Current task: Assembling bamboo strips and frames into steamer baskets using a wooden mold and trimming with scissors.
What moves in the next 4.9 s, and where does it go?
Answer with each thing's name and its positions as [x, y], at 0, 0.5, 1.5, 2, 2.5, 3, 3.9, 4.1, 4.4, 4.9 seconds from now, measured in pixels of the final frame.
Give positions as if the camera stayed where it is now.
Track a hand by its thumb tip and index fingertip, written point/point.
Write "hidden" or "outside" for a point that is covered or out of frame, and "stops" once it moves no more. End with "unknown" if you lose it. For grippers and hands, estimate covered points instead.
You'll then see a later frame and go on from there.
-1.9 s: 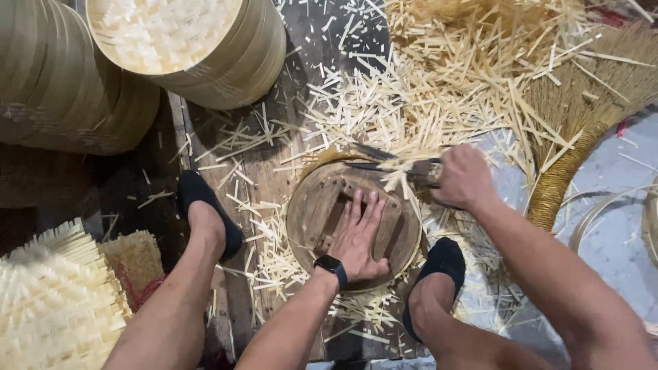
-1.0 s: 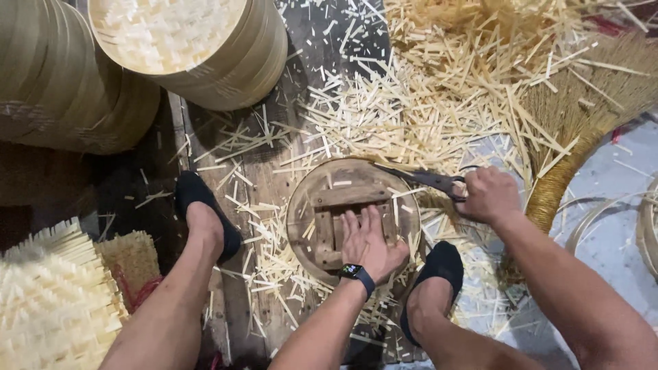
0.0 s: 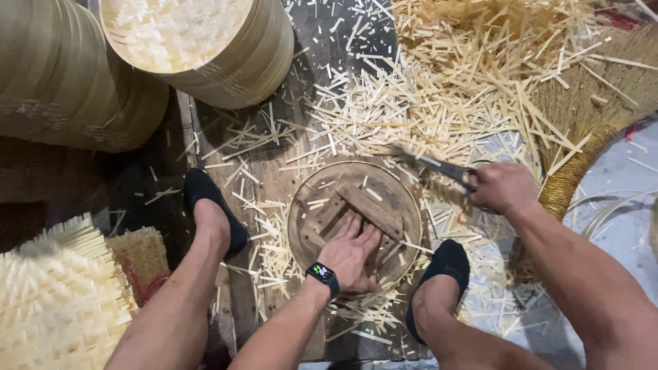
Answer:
black scissors: [447, 170] [502, 160] stops
round wooden mold: [355, 225] [368, 230] [362, 205] [367, 202] [379, 179] [373, 192] [407, 221] [351, 195] stops
round woven bamboo basket: [355, 226] [367, 230] [361, 204] [367, 201] [379, 178] [371, 193] [333, 152] [360, 177] [374, 167] [393, 141]
left hand: [374, 287]/[375, 229] [388, 160]/[381, 161] [329, 159]/[326, 159] [309, 200]/[311, 201] unknown
right hand: [470, 190]/[483, 192] [443, 212]/[446, 211] [420, 225]/[427, 226] [425, 220]/[429, 219] [437, 206]/[445, 210] [395, 191]/[406, 164] [464, 227]/[439, 216] [473, 209]/[455, 213] [473, 212]/[453, 219] [461, 224]/[455, 236]

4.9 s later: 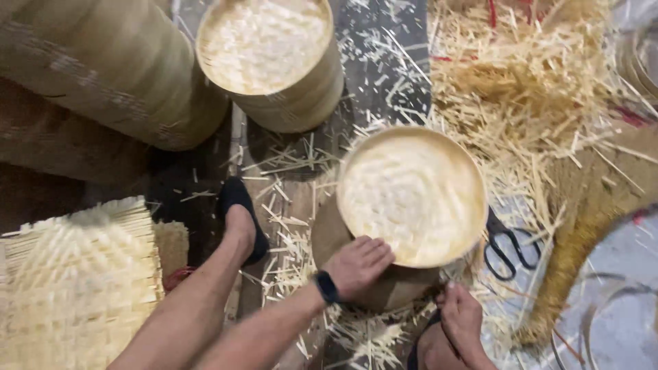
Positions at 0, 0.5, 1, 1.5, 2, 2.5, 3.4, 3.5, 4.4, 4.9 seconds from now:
round woven bamboo basket: [412, 197] [256, 10] [257, 18] [264, 64] stops
square woven bamboo mat: [77, 293] [77, 293] [77, 293] [77, 293] [13, 253] [57, 284] [364, 241] [366, 234] [396, 231] [368, 223]
left hand: [378, 262]/[387, 246] [282, 86]/[294, 67] [279, 92]/[290, 79] [183, 219]/[114, 171] outside [100, 315]/[96, 314] [346, 314]/[345, 292] [315, 246]/[290, 229] [378, 279]/[382, 269] [316, 233]/[307, 228]
right hand: [450, 285]/[442, 296] [446, 291]/[439, 296] [448, 289]/[439, 294] [434, 262]/[420, 279] [462, 260]/[446, 263] [432, 279]/[425, 285] [437, 260]/[436, 255] [433, 261]/[436, 255] [385, 269]/[384, 243] [383, 261]/[389, 231]

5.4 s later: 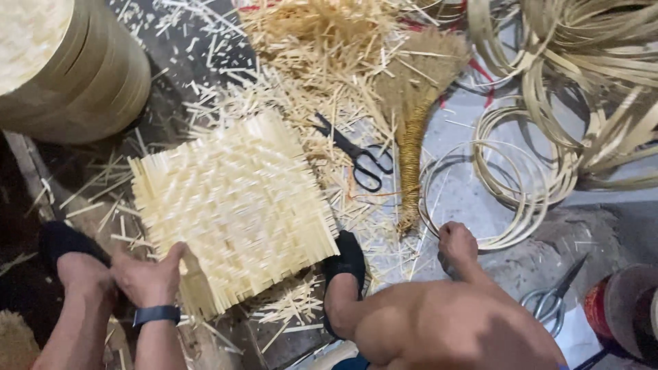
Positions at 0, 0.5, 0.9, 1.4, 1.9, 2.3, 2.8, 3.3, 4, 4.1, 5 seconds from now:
square woven bamboo mat: [234, 211] [231, 234] [231, 234] [231, 234] [231, 234] [231, 234] [231, 234] [231, 234] [231, 234] [231, 234] [234, 213]
thin bamboo hoop: [485, 195] [489, 192] [530, 119] [247, 176] [270, 230] [237, 203] [223, 206] [238, 232] [242, 225] [240, 224] [247, 218]
left hand: [185, 246]/[126, 244] [138, 262]/[94, 273] [128, 220]/[88, 208] [95, 222]/[137, 213] [124, 202]/[137, 225] [108, 222]/[124, 238] [103, 252]/[123, 239] [169, 265]/[159, 264] [177, 261]/[170, 259] [177, 261]/[169, 258] [214, 163]/[212, 153]
right hand: [443, 230]/[444, 229] [463, 233]/[473, 233] [487, 208]/[494, 200] [368, 148]/[356, 109] [351, 152]/[335, 140] [341, 152]/[326, 136] [309, 172]/[312, 155] [297, 197]/[298, 186] [300, 192]/[300, 183] [299, 191]/[299, 183] [242, 303]/[225, 266]

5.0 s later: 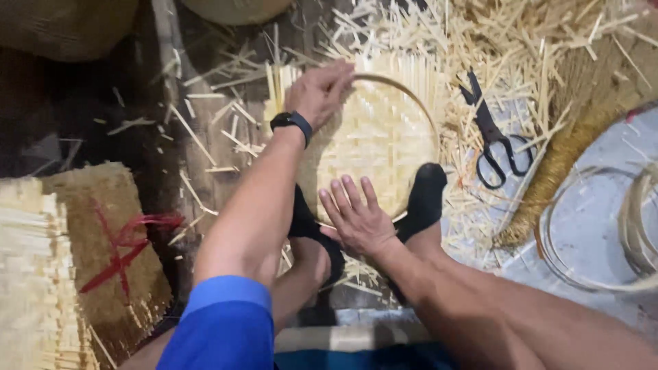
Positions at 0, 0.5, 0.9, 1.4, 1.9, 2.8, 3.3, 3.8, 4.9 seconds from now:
black scissors: [490, 134] [490, 134] [490, 134] [490, 134] [490, 134] [490, 134] [490, 134] [490, 134] [474, 143]
round wooden mold: hidden hidden hidden hidden hidden hidden hidden [348, 174] [359, 186]
square woven bamboo mat: [360, 144] [352, 140] [349, 149] [349, 153] [344, 156] [340, 141] [333, 161] [348, 174] [358, 188]
thin bamboo hoop: [362, 152] [350, 154] [347, 157] [348, 158] [344, 159] [340, 146] [332, 167] [348, 174] [358, 188]
left hand: [352, 76]/[351, 63] [342, 64]/[333, 81] [338, 71]/[331, 87] [304, 80]/[297, 90] [274, 102]/[270, 123] [249, 141]/[241, 138] [245, 140]/[268, 134] [255, 141]/[270, 139] [342, 118]/[306, 71]
right hand: [323, 232]/[323, 192] [361, 70]/[358, 68] [399, 85]/[394, 107] [394, 91]/[393, 115] [398, 89]/[396, 115] [525, 149]/[528, 143] [428, 137]/[402, 138] [438, 166]/[425, 159] [470, 164]/[491, 150]

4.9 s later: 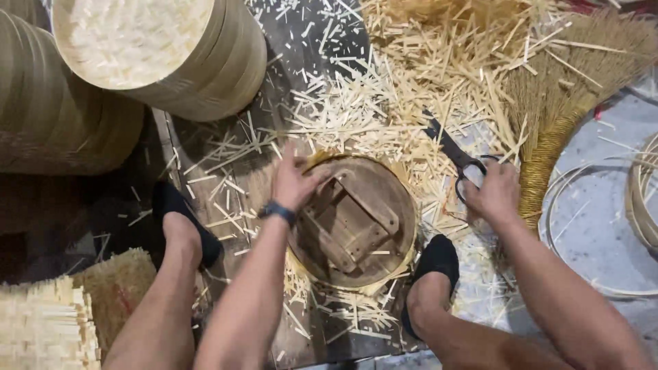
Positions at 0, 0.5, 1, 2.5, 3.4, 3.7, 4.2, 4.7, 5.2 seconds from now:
black scissors: [462, 160] [467, 182] [419, 176] [428, 173] [419, 167] [389, 161] [408, 169] [402, 170] [409, 167]
left hand: [324, 166]/[288, 136] [336, 181]/[300, 152] [393, 219]/[359, 173] [389, 241]/[355, 198] [366, 261]/[356, 212] [364, 265]/[360, 217] [384, 209]/[333, 188] [381, 241]/[354, 190] [378, 249]/[369, 196]
right hand: [466, 181]/[484, 163] [465, 213]/[488, 211] [448, 203]/[459, 183] [443, 190]/[462, 178] [445, 178]/[452, 173] [417, 178]/[435, 165] [437, 189]/[452, 165] [417, 193]/[444, 173] [433, 188]/[452, 167]

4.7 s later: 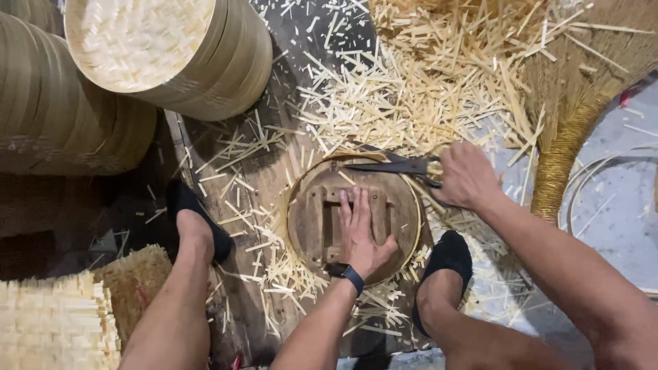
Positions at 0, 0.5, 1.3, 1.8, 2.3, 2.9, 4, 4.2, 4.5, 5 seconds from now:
black scissors: [411, 166] [419, 163] [450, 182] [434, 175] [429, 171] [396, 168] [416, 171] [427, 171] [412, 168] [399, 164]
left hand: [390, 240]/[361, 189] [387, 248]/[377, 195] [397, 230]/[365, 187] [391, 248]/[380, 197] [384, 264]/[390, 212] [398, 233]/[354, 203] [375, 260]/[375, 219] [365, 277]/[380, 229] [358, 275]/[379, 230] [357, 271]/[382, 239]
right hand: [428, 189]/[455, 168] [444, 184]/[465, 161] [467, 205]/[486, 197] [457, 179]/[469, 172] [455, 182]/[470, 169] [418, 188]/[447, 170] [444, 182]/[460, 170] [450, 178]/[469, 165] [440, 170]/[452, 161] [427, 180]/[440, 155]

